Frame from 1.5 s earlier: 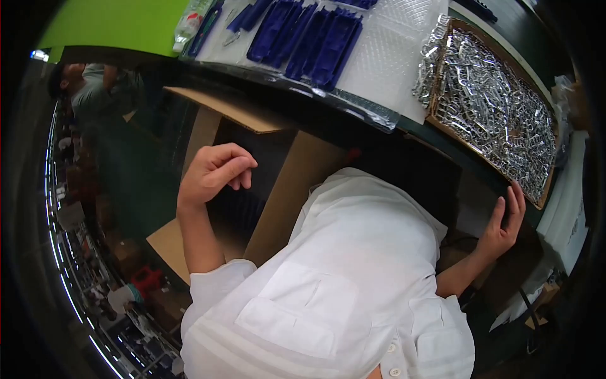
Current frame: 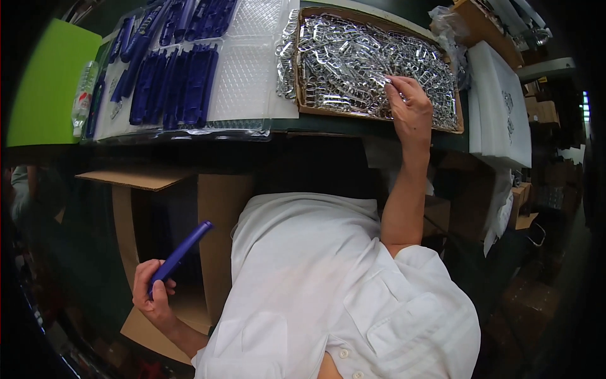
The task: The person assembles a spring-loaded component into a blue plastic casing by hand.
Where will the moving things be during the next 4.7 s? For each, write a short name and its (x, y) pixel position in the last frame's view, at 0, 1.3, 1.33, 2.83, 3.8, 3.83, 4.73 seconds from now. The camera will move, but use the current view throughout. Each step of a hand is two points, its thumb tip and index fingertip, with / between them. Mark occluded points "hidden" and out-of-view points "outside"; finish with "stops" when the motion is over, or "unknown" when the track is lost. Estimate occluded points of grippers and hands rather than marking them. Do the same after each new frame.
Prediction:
blue plastic casing: (180, 256) (305, 234) (303, 233) (320, 187) (322, 191) (322, 191) (326, 179)
chrome slotted insert: (383, 81) (453, 310) (459, 310) (347, 174) (328, 181) stops
left hand: (157, 278)/(156, 263) (323, 234)/(334, 237) (320, 232)/(332, 234) (308, 203)/(323, 178) (307, 203)/(326, 186) (306, 203)/(326, 185) (323, 185)/(328, 190)
right hand: (388, 84)/(390, 76) (465, 310)/(492, 298) (463, 315)/(491, 302) (359, 165)/(365, 156) (340, 174)/(346, 171) (339, 174)/(345, 172) (337, 171)/(342, 152)

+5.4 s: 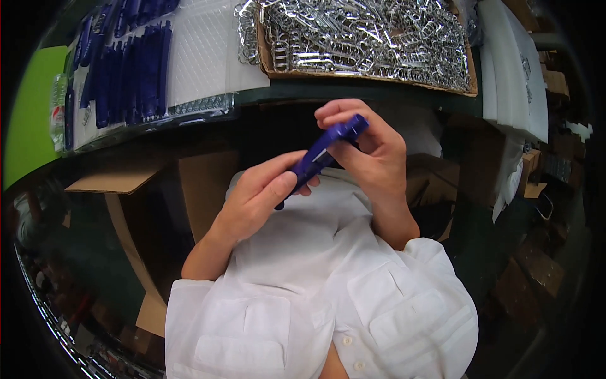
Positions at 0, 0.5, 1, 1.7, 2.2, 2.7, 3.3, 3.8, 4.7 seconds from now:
blue plastic casing: (318, 159) (324, 168) (253, 26) outside outside outside outside hidden hidden
chrome slotted insert: (320, 155) (334, 168) (266, 7) outside hidden hidden hidden hidden hidden
blue plastic casing: hidden hidden hidden hidden hidden hidden (192, 218) (176, 228) (323, 170)
chrome slotted insert: hidden hidden hidden hidden hidden outside (447, 17) (366, 73) (336, 168)
left hand: (297, 177)/(311, 155) (299, 194)/(294, 155) (231, 49)/outside outside (98, 209)/(88, 200) (220, 214)/(217, 209) (189, 220)/(191, 215) (154, 221)/(180, 199) (309, 192)/(328, 150)
right hand: (328, 144)/(326, 121) (349, 158)/(353, 130) (379, 119)/(386, 100) (435, 89)/(444, 73) outside outside (454, 21)/(453, 7) (381, 67)/(379, 50) (353, 159)/(360, 153)

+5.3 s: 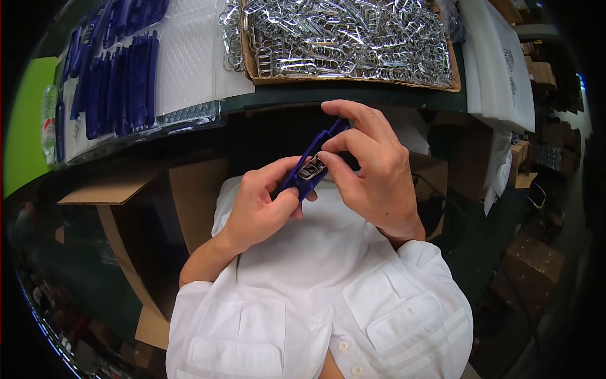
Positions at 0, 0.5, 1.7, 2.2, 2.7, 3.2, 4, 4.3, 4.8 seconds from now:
blue plastic casing: (309, 166) (309, 167) (313, 164) (310, 148) (302, 178) (312, 166) (329, 152) (328, 157) (327, 164)
chrome slotted insert: (312, 167) (313, 165) (311, 167) (308, 150) (310, 165) (317, 163) (335, 148) (336, 154) (337, 165)
left hand: (291, 192)/(313, 162) (291, 190)/(313, 163) (303, 180)/(312, 164) (304, 158)/(310, 164) (282, 171)/(311, 171) (305, 190)/(297, 143) (313, 186)/(323, 153) (312, 185)/(324, 161) (311, 182)/(321, 165)
right hand: (333, 156)/(337, 149) (335, 154)/(337, 148) (334, 147)/(342, 118) (321, 146)/(322, 128) (334, 145)/(325, 129) (355, 160)/(345, 115) (377, 139)/(357, 104) (376, 146)/(359, 110) (369, 155)/(361, 111)

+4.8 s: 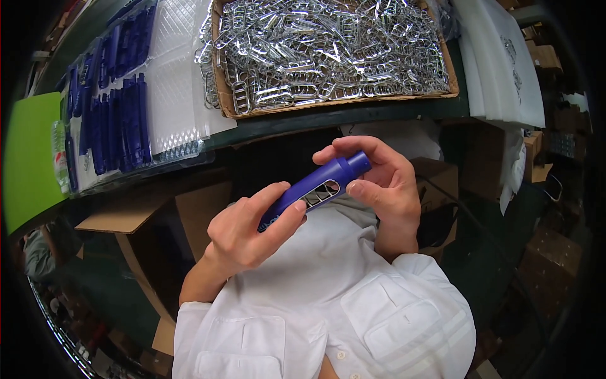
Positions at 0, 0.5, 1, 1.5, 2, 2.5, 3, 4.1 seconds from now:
blue plastic casing: (312, 191) (313, 186) outside outside outside stops
chrome slotted insert: (318, 195) (316, 185) outside outside outside outside stops
chrome slotted insert: hidden hidden hidden hidden hidden outside (380, 49) (494, 101)
left hand: (297, 211)/(297, 199) (298, 216)/(285, 189) outside outside (151, 284)/(147, 277) (178, 221)/(177, 219) (142, 118)/(140, 113) (183, 97)/(179, 92)
right hand: (346, 186)/(337, 138) (333, 177)/(331, 137) (377, 148)/(380, 111) (402, 83)/(413, 57) outside outside (395, 59)/(387, 49) (507, 115)/(524, 96)

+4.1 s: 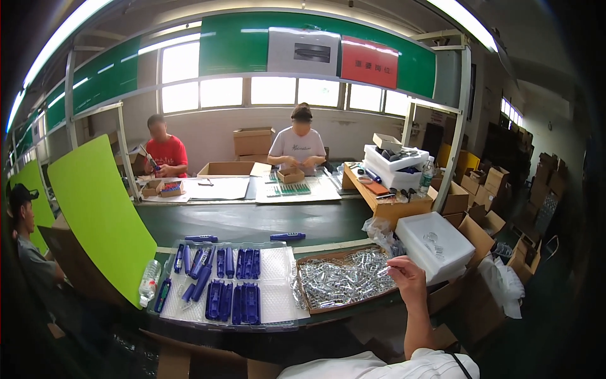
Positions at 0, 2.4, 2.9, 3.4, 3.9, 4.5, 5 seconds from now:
chrome slotted insert: (384, 270) (351, 317) (344, 323) (344, 327) stops
left hand: (252, 310)/(247, 306) (341, 337)/(343, 322) (339, 339)/(343, 325) (340, 339)/(344, 328) (340, 336)/(344, 332) (342, 334)/(345, 341) (342, 333)/(345, 336)
right hand: (390, 270)/(390, 264) (356, 313)/(356, 308) (351, 317)/(353, 315) (349, 322)/(353, 319) (355, 318)/(357, 307) (349, 327)/(347, 318) (351, 326)/(351, 318)

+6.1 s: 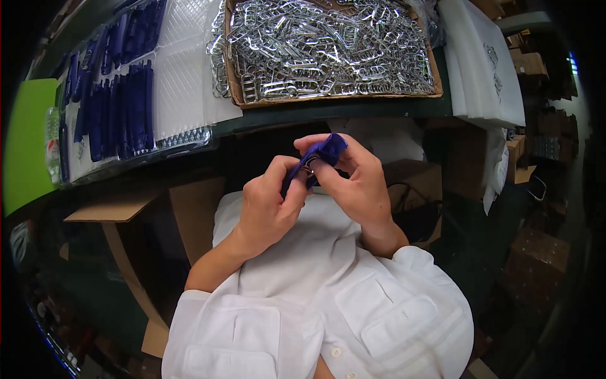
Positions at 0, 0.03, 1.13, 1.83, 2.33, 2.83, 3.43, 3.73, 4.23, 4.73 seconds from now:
chrome slotted insert: (309, 167) (308, 167) (306, 165) (303, 167) (303, 169) (318, 155) (307, 159) (305, 162) (303, 162) (308, 161)
left hand: (300, 174)/(300, 168) (300, 175)/(300, 169) (305, 178)/(304, 165) (301, 178)/(299, 164) (297, 173)/(295, 159) (296, 179)/(302, 146) (299, 182)/(307, 153) (298, 184)/(306, 157) (298, 172)/(305, 163) (304, 169)/(308, 175)
right hand: (315, 161)/(313, 135) (314, 160)/(309, 140) (313, 159)/(313, 136) (315, 165)/(321, 156) (312, 170)/(320, 160) (329, 155)/(336, 148) (321, 152)/(326, 145) (324, 150)/(328, 147) (321, 149)/(332, 135) (320, 153)/(321, 140)

